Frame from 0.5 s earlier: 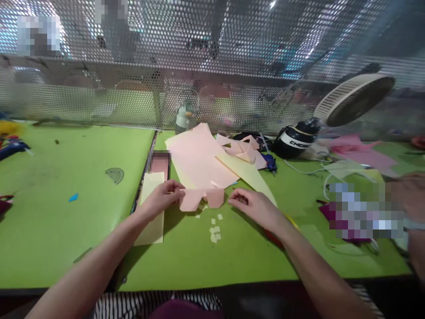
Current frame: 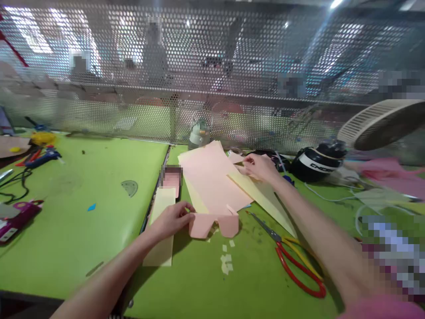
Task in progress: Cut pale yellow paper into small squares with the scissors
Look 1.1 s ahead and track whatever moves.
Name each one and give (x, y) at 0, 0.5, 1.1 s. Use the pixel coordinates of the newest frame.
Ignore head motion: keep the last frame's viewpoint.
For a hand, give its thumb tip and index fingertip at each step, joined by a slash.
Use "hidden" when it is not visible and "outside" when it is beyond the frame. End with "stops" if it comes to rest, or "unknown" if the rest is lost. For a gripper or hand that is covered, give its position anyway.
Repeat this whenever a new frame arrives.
pink paper glasses cutout: (214, 223) (216, 226) (216, 232)
stack of colored paper with pink top sheet: (211, 178) (216, 176) (215, 190)
left hand: (195, 213)/(195, 214) (195, 217)/(196, 220) (195, 220)/(196, 224)
right hand: (244, 162)/(244, 165) (214, 150)/(215, 146) (206, 168)/(206, 164)

